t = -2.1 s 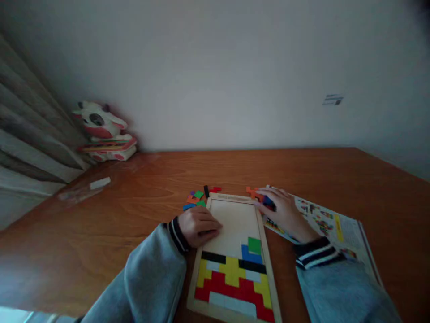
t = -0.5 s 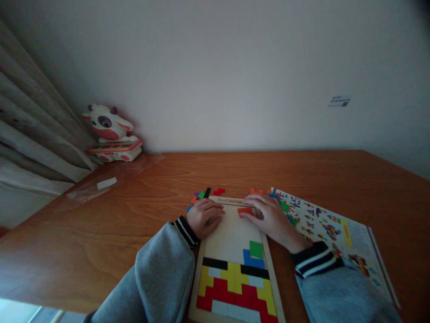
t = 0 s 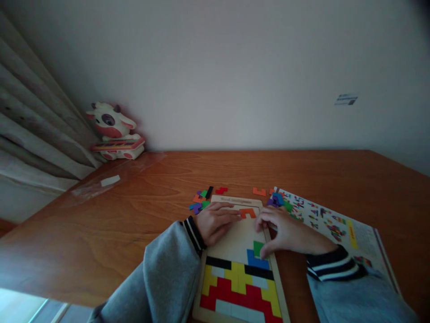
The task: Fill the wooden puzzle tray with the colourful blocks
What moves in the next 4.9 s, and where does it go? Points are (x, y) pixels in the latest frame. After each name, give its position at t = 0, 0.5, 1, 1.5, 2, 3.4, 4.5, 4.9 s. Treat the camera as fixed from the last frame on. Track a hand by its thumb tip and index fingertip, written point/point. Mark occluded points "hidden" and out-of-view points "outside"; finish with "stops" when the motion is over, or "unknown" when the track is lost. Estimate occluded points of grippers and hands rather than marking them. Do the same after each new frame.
green square block: (259, 249) (256, 233) (257, 227) (255, 226) (254, 217) hidden hidden hidden
blue L-shaped block: (254, 260) (247, 237) (243, 223) (241, 225) (254, 209) hidden hidden hidden
orange U-shaped block: (247, 213) (241, 211) (241, 210) (233, 212) (219, 208) stops
orange U-shaped block: (259, 192) (259, 192) (259, 192) (259, 192) (259, 192) (256, 190) (231, 227) (215, 245)
left hand: (228, 226)/(243, 219) (229, 224)/(240, 218) (227, 225)/(239, 217) (228, 228)/(234, 218) (217, 222)/(220, 214) (217, 212)/(218, 209) (216, 209)/(219, 205) (215, 209)/(220, 203)
right hand: (259, 258)/(259, 234) (251, 247)/(246, 227) (249, 230)/(241, 223) (248, 228)/(243, 225) (255, 211)/(247, 208) (263, 192)/(257, 188) (231, 232)/(226, 224) (225, 248)/(208, 243)

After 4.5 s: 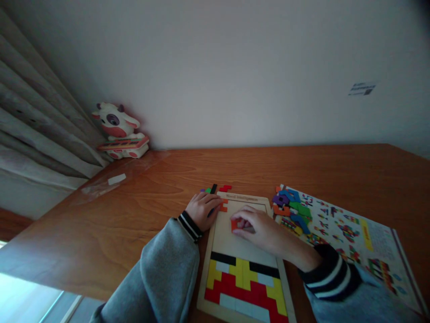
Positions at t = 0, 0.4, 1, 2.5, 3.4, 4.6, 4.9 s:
orange U-shaped block: (236, 225) (219, 243) stops
orange U-shaped block: (281, 211) (281, 211) (281, 211) (261, 228) (267, 252) (272, 253) (272, 253)
left hand: (220, 206)/(223, 203) (219, 207)/(224, 201) (219, 206)/(223, 201) (217, 208)/(223, 203) (217, 207)/(223, 203) (204, 202)/(206, 192) (205, 202)/(207, 193)
right hand: (236, 230)/(231, 222) (229, 247)/(212, 241) (222, 242)/(217, 234) (260, 227)/(253, 223) (260, 247)/(268, 241) (288, 198)/(285, 193) (283, 194)/(283, 190)

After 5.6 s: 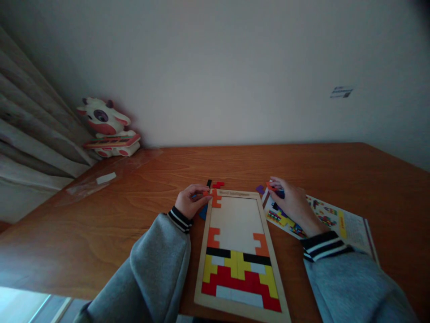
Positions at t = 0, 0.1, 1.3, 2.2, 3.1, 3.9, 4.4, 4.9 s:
orange U-shaped block: (271, 188) (272, 187) (251, 213) (266, 194) (247, 208) (249, 202) (240, 206) (252, 205)
left hand: (211, 198)/(208, 191) (212, 198)/(209, 191) (215, 203)/(214, 201) (215, 202)/(214, 199) (217, 203)/(216, 200) stops
right hand: (271, 189)/(270, 179) (269, 188)/(271, 179) (247, 215)/(242, 212) (261, 194)/(261, 183) (247, 214)/(245, 206) (254, 204)/(247, 201) (245, 215)/(237, 209) (255, 211)/(251, 207)

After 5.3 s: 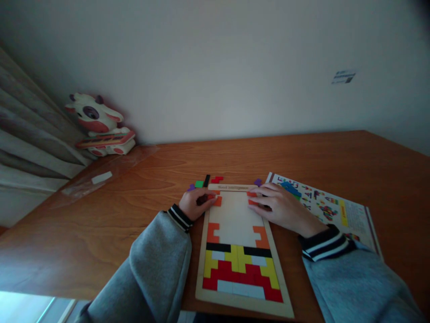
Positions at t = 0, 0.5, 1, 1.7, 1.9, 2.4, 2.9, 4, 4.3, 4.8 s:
orange U-shaped block: (214, 195) (231, 203) (236, 202) (234, 193) stops
purple block: (258, 182) (258, 182) (258, 182) (258, 182) (258, 182) (258, 182) (258, 183) (268, 185) stops
left hand: (215, 200)/(215, 197) (230, 204)/(228, 204) (227, 208)/(236, 205) (226, 205)/(232, 201) (215, 195)/(221, 191) (203, 190)/(206, 184) (201, 193)/(205, 186) (203, 193)/(210, 187) (210, 182)/(216, 177) (199, 192)/(206, 181)
right hand: (253, 204)/(249, 202) (240, 207)/(234, 205) (240, 209)/(236, 208) (243, 196)/(239, 194) (263, 183)/(260, 183) (275, 185)/(279, 179) (264, 187)/(254, 180) (266, 187)/(261, 183) (265, 187)/(260, 185) (288, 175)/(283, 173)

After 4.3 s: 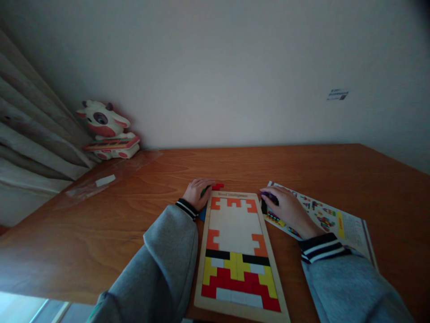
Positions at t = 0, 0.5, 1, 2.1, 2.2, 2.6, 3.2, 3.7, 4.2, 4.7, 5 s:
left hand: (211, 189)/(216, 184) (200, 198)/(207, 188) (198, 208)/(201, 196) (197, 204)/(201, 194) (197, 203)/(201, 193) (197, 202)/(202, 195) (199, 203)/(203, 196) (199, 202)/(203, 196) (199, 200)/(200, 195) (196, 195)/(200, 193) (197, 196)/(200, 193)
right hand: (264, 195)/(260, 193) (286, 184)/(281, 183) (286, 199)/(286, 190) (284, 199)/(285, 196) (283, 200)/(285, 196) (282, 199)/(283, 194) (280, 198)/(282, 195) (281, 198)/(282, 195) (281, 195)/(285, 197) (275, 198)/(276, 191) (266, 202)/(260, 193)

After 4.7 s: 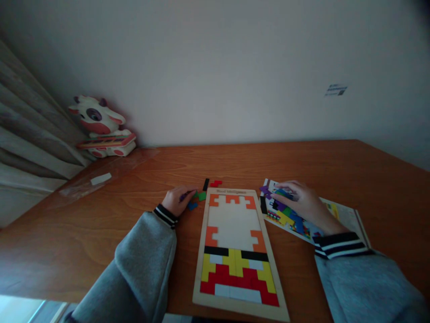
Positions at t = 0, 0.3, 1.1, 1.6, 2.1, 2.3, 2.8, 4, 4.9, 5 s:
purple block: (264, 189) (264, 192) (263, 192) (263, 192) (260, 191) (263, 192) (263, 192) (223, 198) (220, 200) (219, 201)
purple block: (185, 195) (185, 196) (185, 196) (184, 191) (211, 193) (216, 194) (216, 193) hidden hidden hidden
left hand: (195, 192)/(198, 190) (195, 193)/(199, 191) (186, 199)/(190, 193) (190, 194)/(188, 189) (209, 194)/(211, 189) (214, 195)/(219, 193) (214, 196)/(218, 192) (215, 200)/(219, 197) (210, 196)/(216, 194) (211, 196)/(216, 195)
right hand: (274, 195)/(274, 188) (265, 198)/(258, 190) (270, 199)/(262, 192) (265, 195)/(261, 192) (260, 193)/(262, 190) (261, 192)/(262, 191) (261, 191)/(262, 194) (230, 199)/(228, 202) (225, 201)/(223, 204) (223, 203)/(220, 205)

